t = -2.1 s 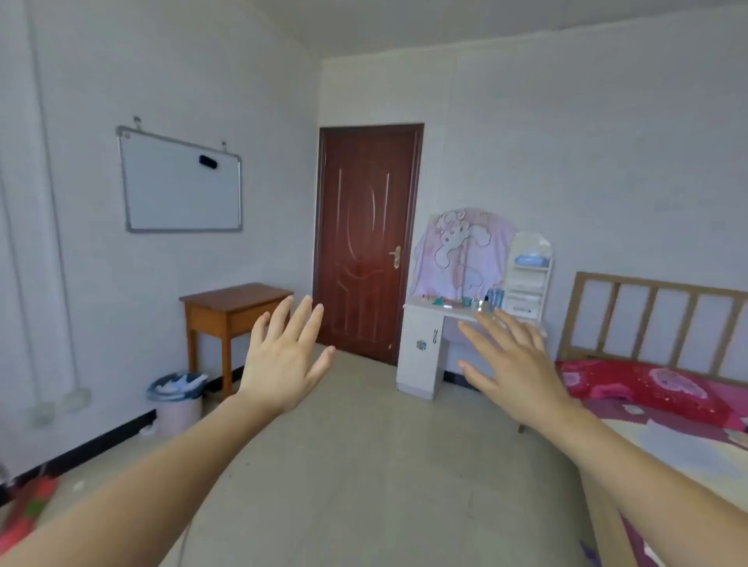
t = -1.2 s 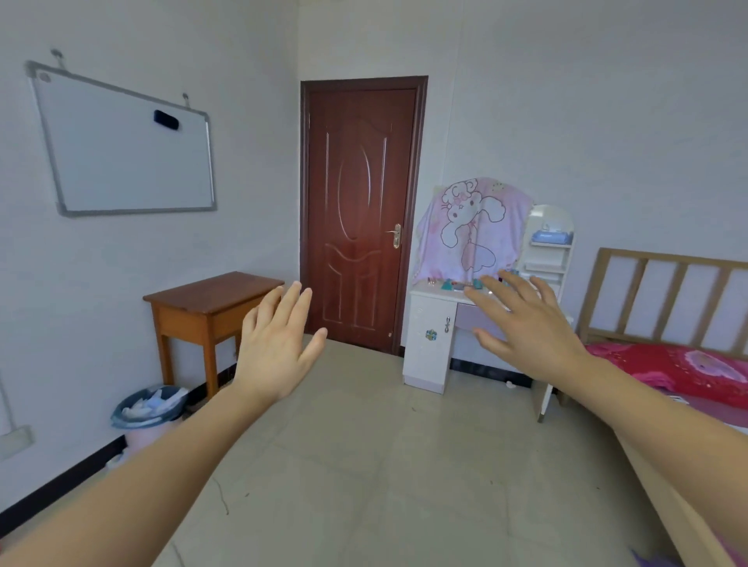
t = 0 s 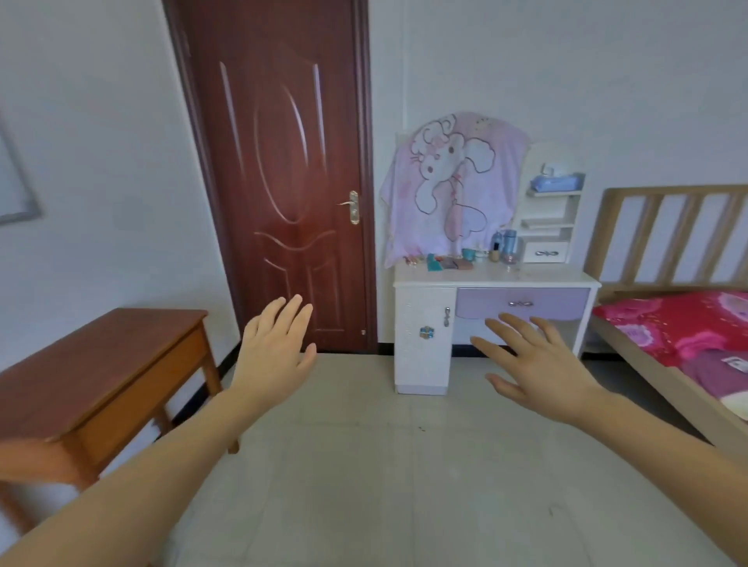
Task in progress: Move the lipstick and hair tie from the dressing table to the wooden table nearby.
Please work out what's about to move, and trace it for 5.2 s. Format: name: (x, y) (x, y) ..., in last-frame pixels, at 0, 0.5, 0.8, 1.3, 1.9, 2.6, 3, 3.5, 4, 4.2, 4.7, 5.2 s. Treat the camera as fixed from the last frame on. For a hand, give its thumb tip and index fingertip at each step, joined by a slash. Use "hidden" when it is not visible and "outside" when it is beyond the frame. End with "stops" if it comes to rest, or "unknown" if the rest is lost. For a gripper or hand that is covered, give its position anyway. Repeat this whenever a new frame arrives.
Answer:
left hand: (313, 335)/(307, 296) (413, 284)/(406, 269) (409, 270)/(403, 253) (413, 254)/(409, 243) (423, 237)/(417, 231) (403, 254)/(399, 252) (405, 262)/(403, 262) (410, 273)/(407, 268) (412, 262)/(405, 264) (409, 263)/(404, 264) (407, 263)/(405, 267) (406, 261)/(407, 260)
right hand: (497, 379)/(485, 338) (523, 308)/(524, 281) (490, 294)/(489, 272) (465, 256)/(467, 244) (464, 233)/(464, 226) (424, 252)/(425, 251) (419, 260)/(421, 259) (413, 261)/(419, 261) (422, 258)/(424, 260) stops

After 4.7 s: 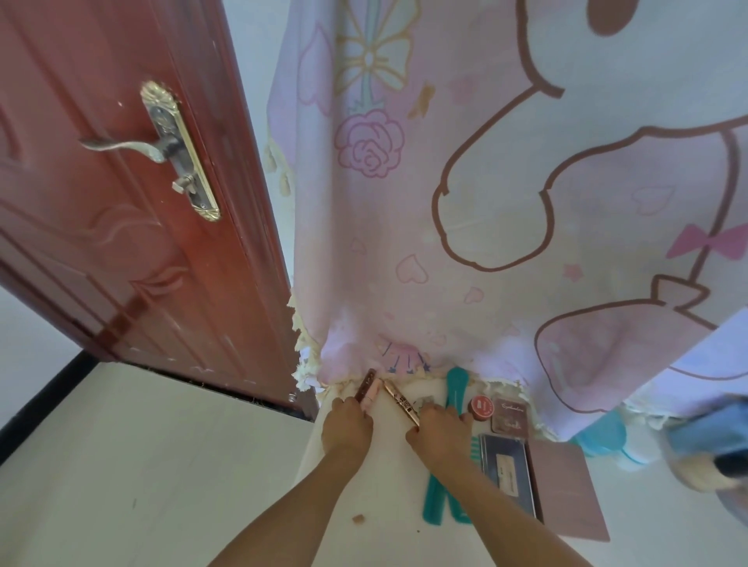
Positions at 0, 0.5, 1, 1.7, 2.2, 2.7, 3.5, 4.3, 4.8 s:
dark red lipstick with silver end: (363, 389) (342, 412) hidden hidden hidden hidden hidden hidden hidden
pink lipstick tube: (370, 395) (352, 418) (303, 452) hidden hidden hidden hidden hidden hidden
gold cosmetic tube: (403, 404) (403, 410) (366, 429) outside hidden hidden hidden hidden hidden
pale scrunchie hair tie: (425, 403) (419, 409) (383, 421) outside hidden hidden hidden hidden hidden
left hand: (359, 409)/(352, 410) (345, 433)/(346, 441) (301, 469)/(301, 491) unknown
right hand: (419, 423)/(422, 416) (413, 422)/(419, 419) (380, 440)/(391, 445) outside unknown

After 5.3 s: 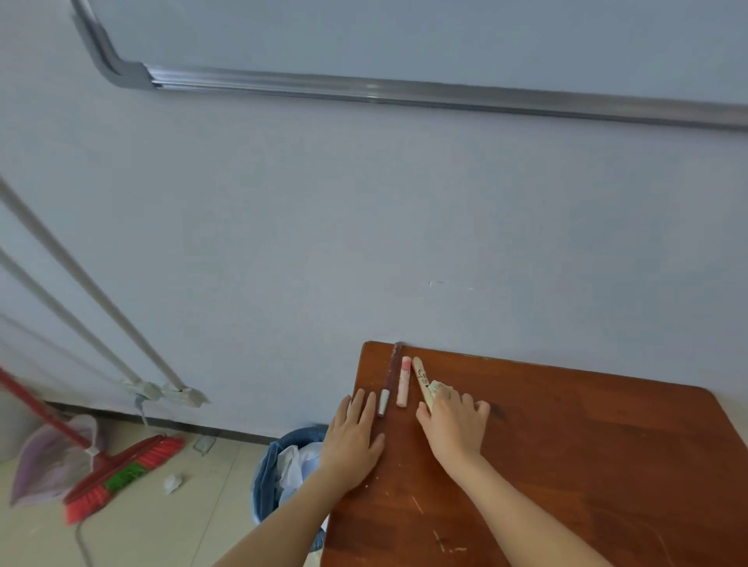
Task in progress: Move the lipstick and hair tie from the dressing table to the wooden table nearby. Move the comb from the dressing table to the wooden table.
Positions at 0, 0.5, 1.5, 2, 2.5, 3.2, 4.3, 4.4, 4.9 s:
gold cosmetic tube: (423, 383) (403, 378) stops
pale scrunchie hair tie: (441, 392) (432, 401) (433, 362) stops
left hand: (382, 425)/(369, 385) (385, 428)/(380, 386) (384, 406)/(375, 367) (388, 407)/(380, 364) (460, 486)/(467, 428) outside unknown
right hand: (422, 396)/(437, 389) (412, 429)/(415, 396) (414, 385)/(419, 358) (453, 409)/(453, 379) (540, 557)/(555, 518) unknown

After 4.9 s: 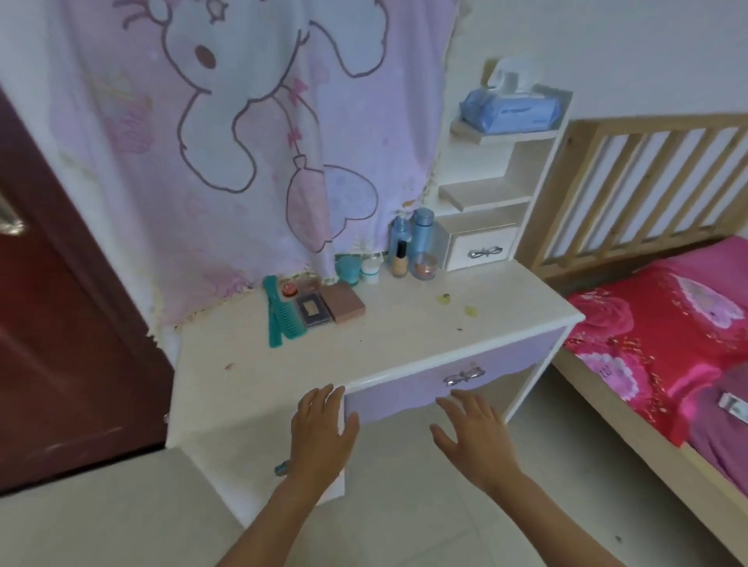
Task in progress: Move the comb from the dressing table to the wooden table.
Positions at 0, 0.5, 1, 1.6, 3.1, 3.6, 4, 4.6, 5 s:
teal rat-tail comb: (273, 319) (273, 319) (273, 319) (256, 317) (135, 415) outside hidden hidden hidden
teal wide-tooth comb: (284, 309) (284, 309) (284, 309) (282, 314) (189, 357) outside hidden hidden hidden
left hand: (349, 407)/(336, 378) (264, 354)/(252, 344) (270, 331)/(266, 328) (246, 332)/(246, 331) (156, 444)/(142, 449) outside unknown
right hand: (435, 458)/(441, 420) (319, 354)/(320, 335) (285, 326)/(285, 311) (277, 325)/(273, 301) (218, 367)/(195, 352) outside unknown

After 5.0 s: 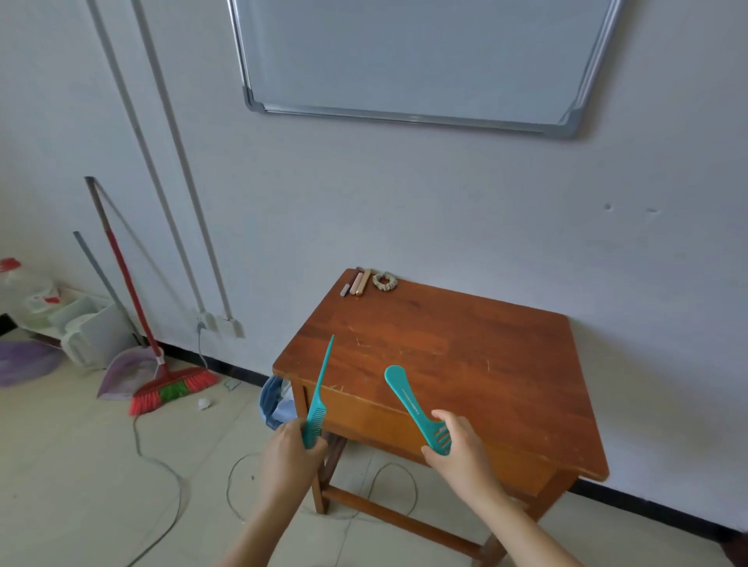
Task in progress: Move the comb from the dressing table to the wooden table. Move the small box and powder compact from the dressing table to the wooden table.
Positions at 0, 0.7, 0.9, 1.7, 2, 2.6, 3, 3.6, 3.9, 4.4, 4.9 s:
teal rat-tail comb: (318, 400) (358, 324) (370, 316) (393, 303) (388, 307) (388, 307) (388, 307) (388, 307) (388, 307) hidden hidden
teal wide-tooth comb: (422, 415) (412, 335) (420, 329) (432, 312) (415, 309) (396, 303) (392, 305) (392, 305) (392, 305) hidden hidden
left hand: (320, 433)/(316, 436) (355, 341)/(350, 337) (368, 331)/(362, 326) (396, 303)/(385, 302) (349, 315)/(342, 303) (339, 317)/(337, 306) (339, 323)/(335, 312) (366, 343)/(374, 332) (434, 440)/(449, 420) outside unknown
right hand: (420, 443)/(428, 407) (402, 352)/(420, 333) (410, 340)/(427, 324) (424, 313)/(435, 302) (407, 307)/(421, 299) (392, 301)/(403, 298) (395, 313)/(410, 303) (430, 372)/(453, 367) (496, 527)/(545, 526) unknown

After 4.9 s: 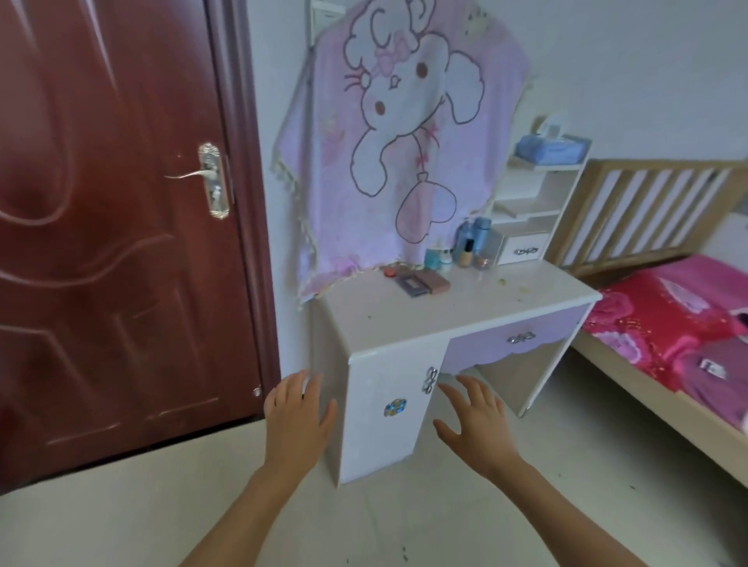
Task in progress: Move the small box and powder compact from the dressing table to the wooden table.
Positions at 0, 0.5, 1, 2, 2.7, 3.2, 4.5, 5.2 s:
small round red box: (389, 271) (389, 271) (389, 271) (389, 271) (389, 271) hidden (368, 306) (440, 431)
small square brown powder compact: (402, 270) (402, 270) (402, 270) (402, 270) (402, 270) (398, 271) (399, 284) (459, 373)
left hand: (333, 402)/(320, 398) (395, 351)/(388, 335) (423, 303)/(411, 292) (379, 279)/(370, 274) (385, 275)/(384, 264) (384, 288)/(384, 279) (371, 306)/(363, 299) (447, 428)/(429, 417)
right hand: (432, 413)/(438, 373) (469, 373)/(478, 350) (485, 314)/(487, 297) (415, 284)/(415, 276) (397, 273)/(395, 263) (395, 273)/(396, 269) (404, 293)/(390, 271) (468, 385)/(439, 361)

